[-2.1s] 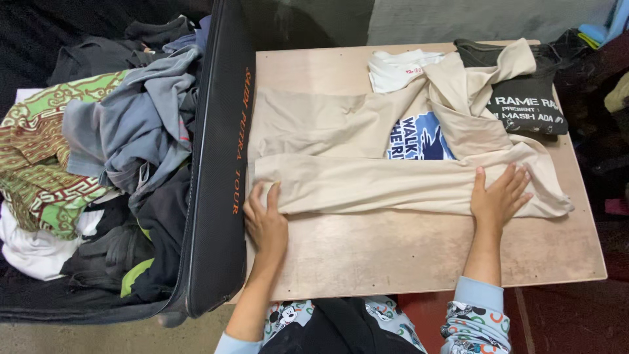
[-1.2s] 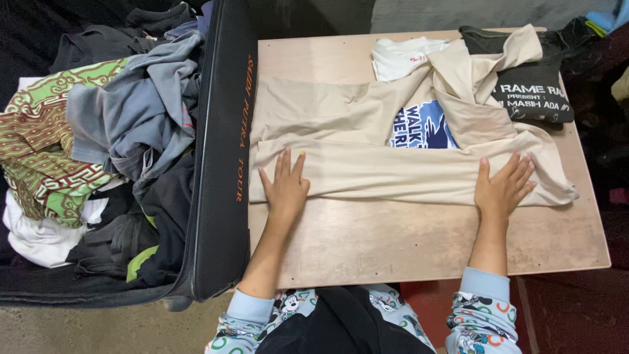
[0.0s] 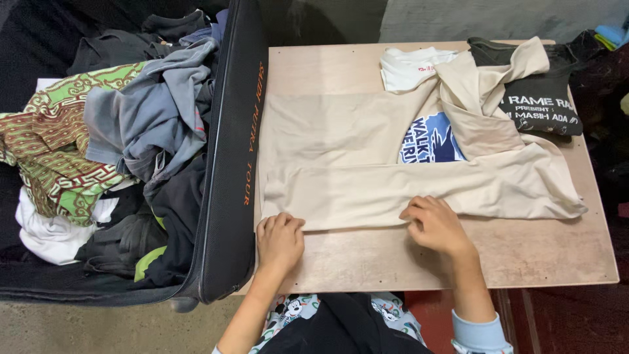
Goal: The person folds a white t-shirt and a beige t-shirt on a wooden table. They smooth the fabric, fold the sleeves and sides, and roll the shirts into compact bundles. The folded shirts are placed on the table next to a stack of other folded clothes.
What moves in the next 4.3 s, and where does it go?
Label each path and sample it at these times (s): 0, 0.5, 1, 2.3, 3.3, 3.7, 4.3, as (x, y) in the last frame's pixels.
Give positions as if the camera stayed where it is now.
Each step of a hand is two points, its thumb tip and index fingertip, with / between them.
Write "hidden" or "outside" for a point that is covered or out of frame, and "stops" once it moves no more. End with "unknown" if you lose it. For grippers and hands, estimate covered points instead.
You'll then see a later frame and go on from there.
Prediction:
beige t-shirt with blue print: (413, 162) (415, 161) (426, 156) (407, 170) (405, 187) stops
left hand: (297, 228)/(302, 221) (302, 173)/(297, 168) (329, 191)/(328, 183) (422, 206)/(428, 198) (412, 238)/(427, 218) stops
right hand: (411, 223)/(406, 218) (405, 168)/(407, 162) (517, 200)/(524, 200) (548, 205)/(557, 212) (541, 246)/(579, 246) (481, 156)/(480, 142) (534, 161)/(586, 159)

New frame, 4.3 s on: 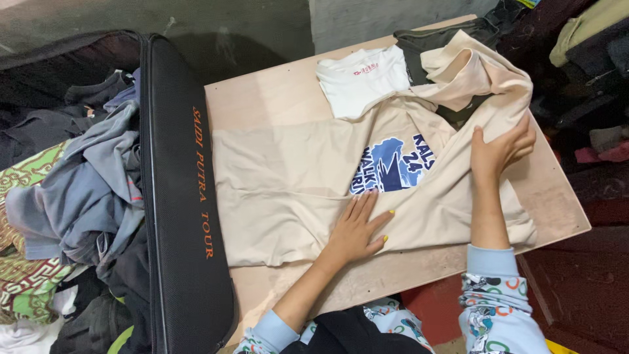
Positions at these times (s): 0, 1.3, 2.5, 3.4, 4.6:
beige t-shirt with blue print: (371, 189) (376, 185) (380, 183) (366, 180) (371, 169)
left hand: (384, 239)/(391, 212) (378, 249)/(378, 235) (351, 194)/(349, 179) (327, 189)/(322, 187) (290, 156)/(278, 139)
right hand: (482, 133)/(525, 121) (492, 118)/(497, 106) (414, 60)/(414, 37) (377, 130)/(376, 119) (418, 155)/(432, 133)

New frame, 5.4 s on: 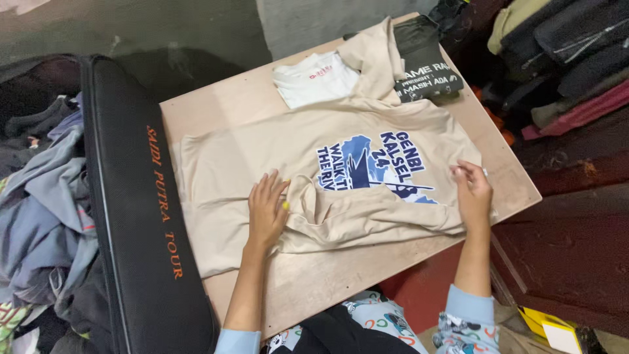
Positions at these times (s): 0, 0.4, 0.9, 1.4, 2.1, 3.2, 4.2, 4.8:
left hand: (286, 205)/(286, 181) (322, 234)/(338, 215) (378, 259)/(378, 228) (414, 165)/(421, 156) (315, 208)/(319, 189) (245, 197)/(233, 177) (248, 197)/(245, 189) (243, 192)/(240, 186)
right hand: (457, 173)/(458, 165) (478, 210)/(470, 204) (476, 229)/(469, 212) (492, 218)/(496, 214) (414, 174)/(418, 174) (418, 163)/(430, 151) (418, 163)/(422, 156) (426, 152)/(432, 147)

